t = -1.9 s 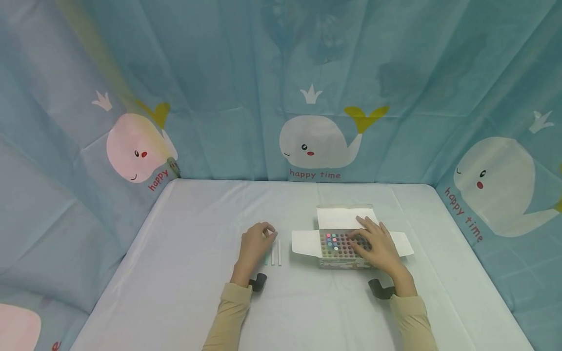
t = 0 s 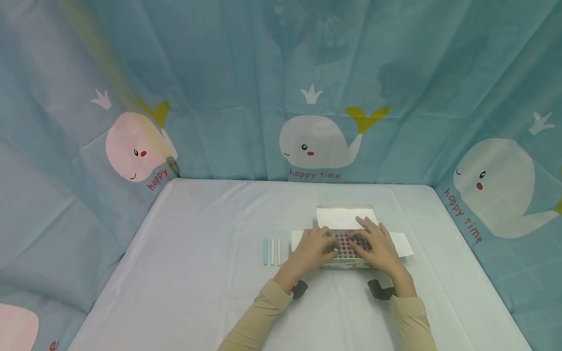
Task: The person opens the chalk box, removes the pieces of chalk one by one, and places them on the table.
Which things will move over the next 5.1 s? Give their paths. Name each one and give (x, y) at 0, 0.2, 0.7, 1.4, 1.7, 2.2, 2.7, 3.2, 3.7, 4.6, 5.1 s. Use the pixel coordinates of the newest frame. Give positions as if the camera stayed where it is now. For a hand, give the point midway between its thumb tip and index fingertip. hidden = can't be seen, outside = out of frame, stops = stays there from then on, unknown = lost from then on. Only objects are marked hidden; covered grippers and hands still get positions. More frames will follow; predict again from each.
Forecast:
white chalk stick: (335, 249) (336, 248) (336, 246) (335, 240) (324, 238) (301, 239) (286, 235) (275, 238) (263, 244) (259, 254) (259, 254)
left hand: (334, 253) (334, 253) (334, 249) (333, 234) (321, 231) (297, 227) (284, 223) (273, 224) (261, 229) (255, 241) (254, 242)

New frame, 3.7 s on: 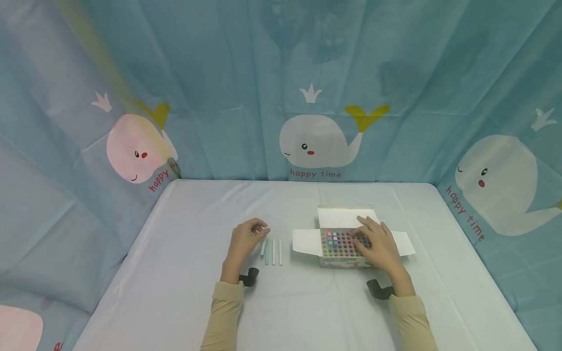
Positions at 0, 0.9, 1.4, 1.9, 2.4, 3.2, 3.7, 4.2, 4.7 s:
left hand: (262, 229) (255, 241) (255, 242) (255, 238) (270, 231) (311, 238) (331, 246) (333, 245) (335, 238)

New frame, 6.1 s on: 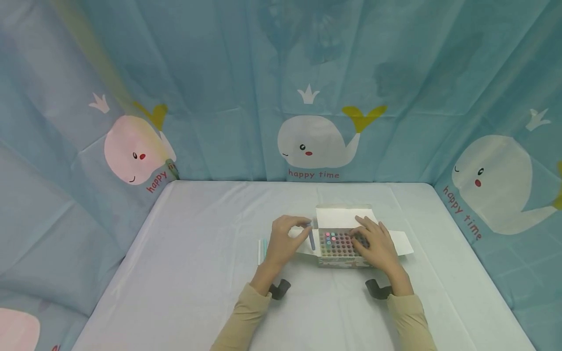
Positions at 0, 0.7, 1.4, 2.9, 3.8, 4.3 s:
blue chalk stick: (312, 239) (290, 239) (266, 238) (253, 254) stops
left hand: (305, 227) (283, 224) (260, 225) (248, 241) (254, 233) (279, 234)

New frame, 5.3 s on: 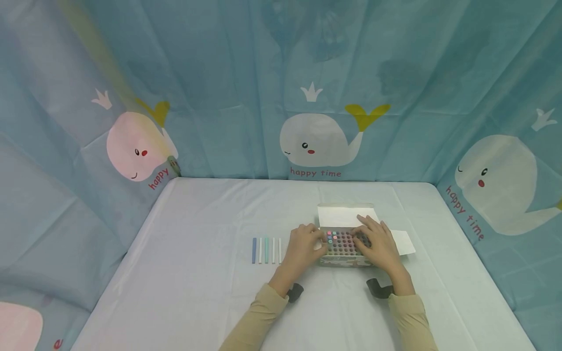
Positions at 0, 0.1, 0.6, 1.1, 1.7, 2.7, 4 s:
teal green chalk stick: (330, 242) (330, 242) (330, 242) (331, 241) (331, 237) (309, 238) (262, 235)
left hand: (322, 247) (324, 247) (325, 245) (326, 244) (327, 238) (304, 224) (258, 222)

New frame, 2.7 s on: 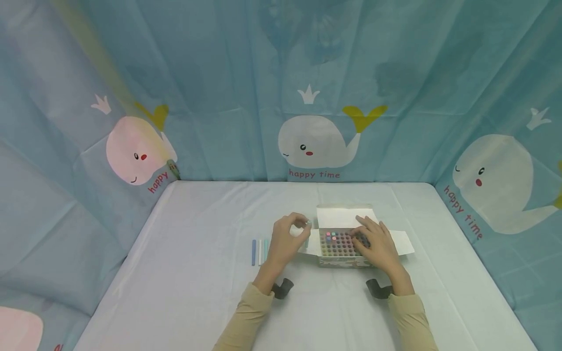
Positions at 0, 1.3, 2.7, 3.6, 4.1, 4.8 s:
teal green chalk stick: (307, 239) (261, 237) (247, 253) stops
left hand: (303, 225) (257, 223) (241, 242) (239, 242) (249, 236) (285, 232)

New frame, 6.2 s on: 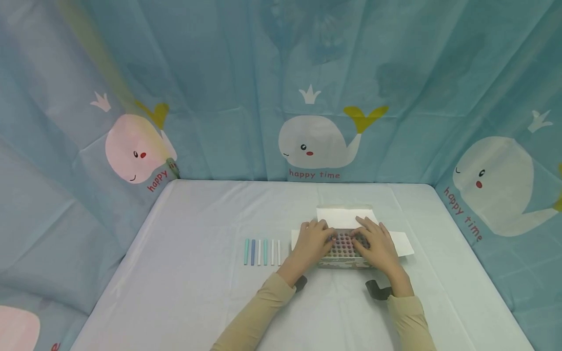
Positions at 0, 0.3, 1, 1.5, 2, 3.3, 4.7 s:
pink chalk stick: (334, 239) (334, 239) (336, 235) (333, 235) (320, 233) (283, 234) (248, 244)
left hand: (331, 241) (331, 240) (333, 234) (329, 225) (317, 223) (281, 222) (245, 229)

